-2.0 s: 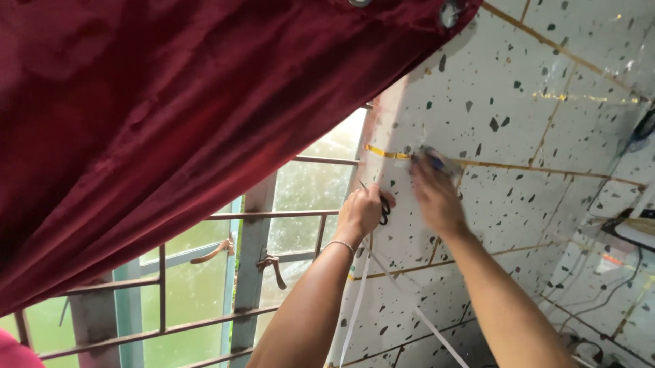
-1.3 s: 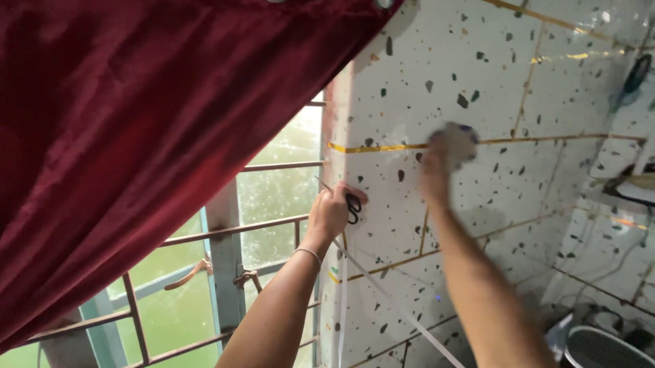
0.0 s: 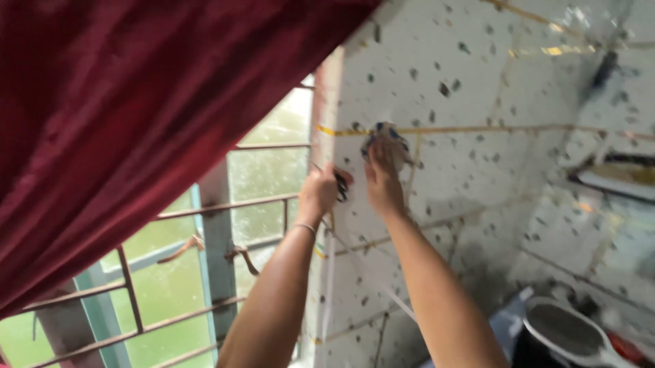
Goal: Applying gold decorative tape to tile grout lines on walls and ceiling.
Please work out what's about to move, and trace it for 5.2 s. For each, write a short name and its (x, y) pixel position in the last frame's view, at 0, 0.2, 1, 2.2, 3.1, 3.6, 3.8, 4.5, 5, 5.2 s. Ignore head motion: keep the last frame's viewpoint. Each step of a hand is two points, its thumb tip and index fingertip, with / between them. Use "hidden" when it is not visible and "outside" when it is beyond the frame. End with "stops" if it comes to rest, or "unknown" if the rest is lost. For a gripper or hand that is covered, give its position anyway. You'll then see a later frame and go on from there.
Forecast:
black-handled scissors: (339, 184) (327, 221) outside hidden outside outside outside hidden hidden hidden
grey and blue cloth: (387, 146) (378, 223) outside hidden outside hidden hidden hidden hidden hidden
gold tape strip with white backing: (333, 240) (320, 266) outside hidden outside outside hidden hidden hidden hidden
left hand: (333, 169)/(347, 176) (316, 197)/(334, 217) outside unknown
right hand: (369, 164)/(373, 143) (376, 205)/(375, 200) outside outside outside unknown

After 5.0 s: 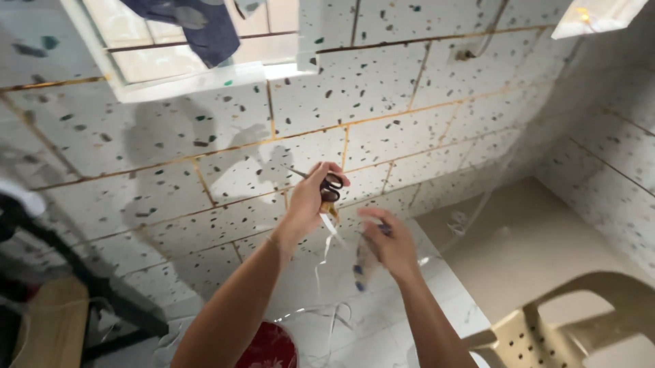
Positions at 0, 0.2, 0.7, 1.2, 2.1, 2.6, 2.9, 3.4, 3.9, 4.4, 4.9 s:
black-handled scissors: (327, 186) (325, 186) (320, 207) (317, 223) hidden hidden hidden hidden hidden (399, 272) (496, 238)
grey and blue cloth: (366, 259) (348, 267) (320, 255) (348, 248) (283, 225) (267, 262) (267, 279) (310, 287) (347, 284) (425, 306) (520, 269)
gold tape strip with white backing: (332, 217) (330, 223) (314, 228) (327, 220) (275, 252) (224, 256) (241, 260) (277, 263) (325, 257) (418, 270) (522, 239)
left hand: (325, 164)/(338, 170) (321, 165)/(331, 173) (314, 218)/(324, 215) (330, 224)/(326, 225) (242, 240)/(247, 242) (208, 251)/(210, 247) (229, 249)/(234, 245) (277, 264)/(278, 264) (320, 255)/(322, 255) (413, 271)/(415, 271) (514, 240)/(517, 238)
right hand: (368, 227)/(362, 224) (339, 233)/(335, 224) (315, 221)/(317, 216) (337, 218)/(339, 213) (268, 197)/(266, 197) (233, 254)/(221, 249) (242, 263)/(239, 261) (288, 267)/(285, 264) (332, 257)/(329, 254) (422, 273)/(420, 270) (527, 242)/(529, 238)

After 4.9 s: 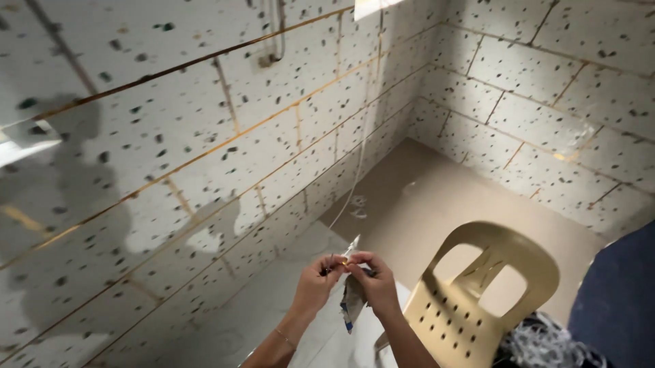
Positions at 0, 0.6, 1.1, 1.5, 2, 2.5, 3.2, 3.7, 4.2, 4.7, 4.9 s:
black-handled scissors: (323, 271) (390, 206) (403, 160) (429, 145) (495, 112) (543, 105) hidden hidden (633, 113) (631, 114) (596, 127)
grey and blue cloth: (352, 300) (411, 225) (413, 171) (438, 163) (501, 127) (550, 118) (595, 117) (650, 124) outside outside outside
gold tape strip with white backing: (347, 263) (410, 200) (413, 163) (427, 156) (490, 126) (536, 111) (578, 109) (626, 118) (632, 114) (630, 112) (614, 124)
left hand: (341, 266)/(345, 261) (404, 203)/(407, 201) (413, 161)/(417, 163) (441, 146)/(446, 145) (505, 114)/(509, 113) (551, 109)/(556, 106) (598, 103)/(599, 105) (642, 111)/(640, 115) (648, 106)/(646, 112) (646, 110)/(649, 113) (609, 124)/(607, 128)
right hand: (351, 266)/(353, 258) (413, 200)/(414, 194) (421, 154)/(422, 151) (444, 147)/(447, 144) (511, 114)/(513, 112) (557, 108)/(562, 107) (600, 108)/(602, 108) (646, 113)/(649, 113) (651, 113)/outside outside outside

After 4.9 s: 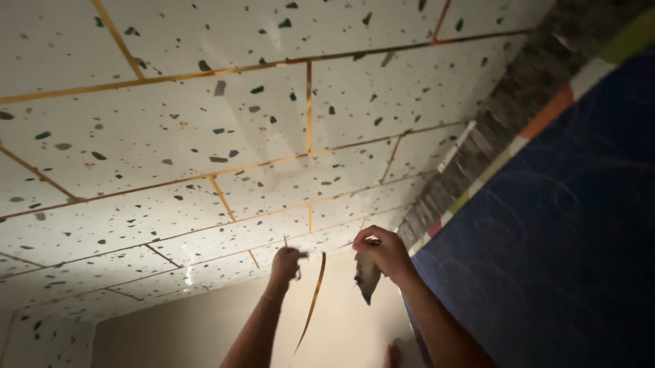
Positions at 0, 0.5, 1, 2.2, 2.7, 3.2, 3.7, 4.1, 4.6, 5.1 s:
black-handled scissors: (294, 264) (335, 257) (329, 236) (347, 226) (351, 231) hidden hidden hidden hidden hidden
grey and blue cloth: (367, 274) (376, 226) (375, 220) (421, 138) (421, 183) (403, 189) (389, 152) (363, 199) (353, 202) (340, 162)
gold tape strip with white backing: (315, 294) (352, 221) (350, 217) (363, 219) (361, 228) (365, 222) (319, 240) (324, 239) (311, 239) (300, 242)
left hand: (305, 250)/(307, 252) (336, 231)/(345, 226) (339, 232)/(339, 237) (350, 226)/(351, 222) (355, 232)/(358, 224) (359, 227)/(359, 221) (314, 248)/(312, 245) (323, 239)/(321, 235) (308, 242)/(307, 238) (297, 247)/(296, 244)
right hand: (355, 247)/(357, 244) (356, 207)/(357, 205) (367, 205)/(367, 205) (421, 139)/(422, 135) (425, 179)/(440, 174) (397, 183)/(407, 176) (380, 161)/(380, 155) (360, 207)/(358, 209) (353, 208)/(344, 206) (329, 176)/(325, 174)

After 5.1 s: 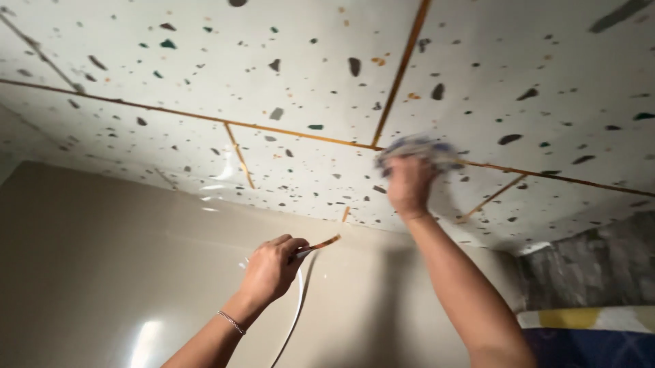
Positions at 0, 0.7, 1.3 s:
grey and blue cloth: (418, 155) (356, 156) (473, 163)
gold tape strip with white backing: (311, 248) (280, 249) (322, 247)
left hand: (303, 254)/(304, 248) (275, 248)/(277, 243) (318, 250)/(320, 241)
right hand: (393, 168)/(388, 164) (347, 164)/(340, 161) (449, 167)/(453, 167)

